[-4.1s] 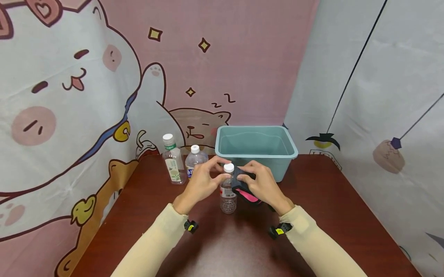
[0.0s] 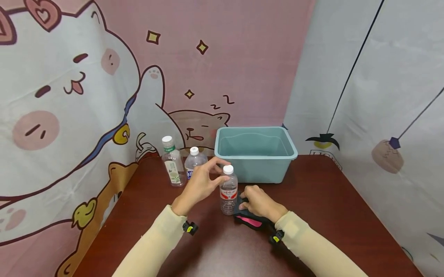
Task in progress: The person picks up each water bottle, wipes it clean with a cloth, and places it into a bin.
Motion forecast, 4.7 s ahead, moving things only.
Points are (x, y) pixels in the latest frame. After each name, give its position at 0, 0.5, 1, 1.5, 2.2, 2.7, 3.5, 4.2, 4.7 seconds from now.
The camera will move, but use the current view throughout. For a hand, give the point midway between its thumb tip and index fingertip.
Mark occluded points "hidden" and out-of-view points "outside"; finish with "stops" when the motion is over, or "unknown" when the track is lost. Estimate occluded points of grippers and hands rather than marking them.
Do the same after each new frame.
dark grey and pink cloth: (249, 214) (250, 211) (248, 200) (246, 190) (245, 191) (249, 203) (250, 213) (250, 210) (249, 202)
right hand: (244, 203) (244, 199) (244, 186) (241, 175) (242, 176) (245, 188) (243, 204) (243, 198) (244, 188)

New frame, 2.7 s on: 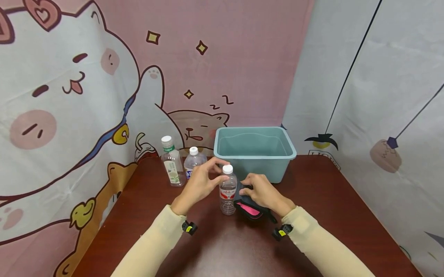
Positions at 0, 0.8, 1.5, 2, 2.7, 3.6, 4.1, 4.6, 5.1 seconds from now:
dark grey and pink cloth: (248, 202) (250, 213) (249, 209) (248, 202) (245, 190) (249, 204) (250, 211) stops
right hand: (244, 188) (242, 204) (243, 197) (243, 188) (240, 175) (244, 189) (243, 199) stops

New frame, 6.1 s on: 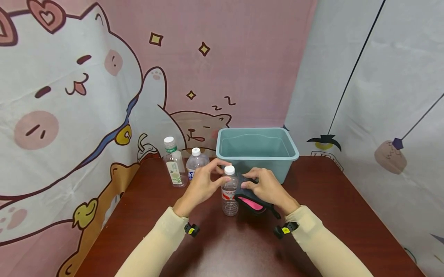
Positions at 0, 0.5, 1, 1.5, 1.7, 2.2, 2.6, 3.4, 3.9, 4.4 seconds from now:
dark grey and pink cloth: (250, 196) (246, 189) (251, 191) (261, 194) (263, 195) (265, 198) (265, 199) (259, 195) (246, 185) (241, 190)
right hand: (245, 181) (241, 174) (248, 177) (258, 178) (261, 179) (263, 182) (262, 184) (259, 178) (245, 168) (241, 178)

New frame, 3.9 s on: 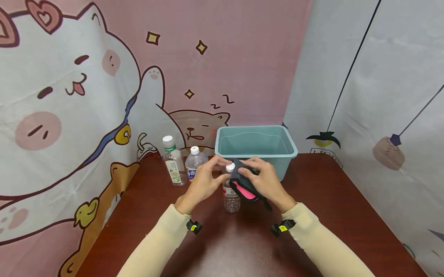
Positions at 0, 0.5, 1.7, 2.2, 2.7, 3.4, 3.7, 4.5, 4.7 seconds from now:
dark grey and pink cloth: (245, 183) (240, 187) (249, 210) (249, 206) (247, 190) (245, 188) (247, 191) (251, 211) (251, 213)
right hand: (243, 166) (240, 176) (246, 201) (245, 198) (245, 178) (242, 176) (244, 181) (246, 200) (247, 202)

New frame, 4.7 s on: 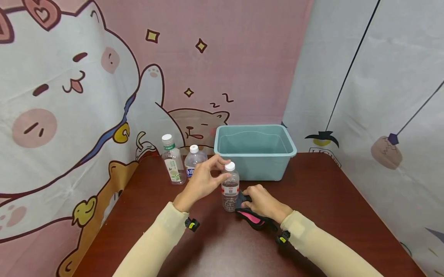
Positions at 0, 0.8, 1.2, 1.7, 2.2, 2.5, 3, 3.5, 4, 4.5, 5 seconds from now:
dark grey and pink cloth: (250, 212) (250, 207) (250, 195) (245, 183) (245, 185) (247, 187) (250, 197) (251, 210) (251, 210) (250, 198) (246, 187)
right hand: (246, 201) (245, 194) (245, 182) (242, 170) (240, 174) (242, 176) (246, 185) (245, 199) (246, 199) (246, 185) (243, 174)

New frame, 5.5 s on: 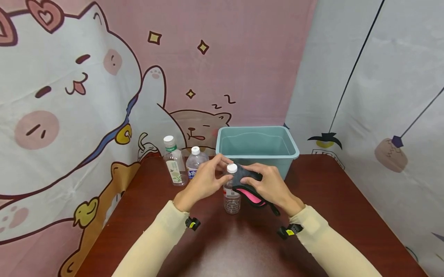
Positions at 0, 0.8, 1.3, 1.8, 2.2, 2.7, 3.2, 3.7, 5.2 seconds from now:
clear water bottle with red and white label: (232, 192) (231, 169) (231, 137) (233, 124) (233, 124) (231, 134) (230, 141) (232, 142) (227, 139)
dark grey and pink cloth: (248, 188) (263, 194) (263, 197) (264, 198) (262, 199) (263, 199) (266, 199) (266, 200) (269, 205)
left hand: (237, 172) (235, 145) (235, 109) (238, 99) (236, 103) (237, 116) (237, 125) (237, 127) (211, 140)
right hand: (245, 175) (261, 180) (261, 183) (260, 185) (260, 186) (261, 186) (263, 187) (264, 188) (267, 193)

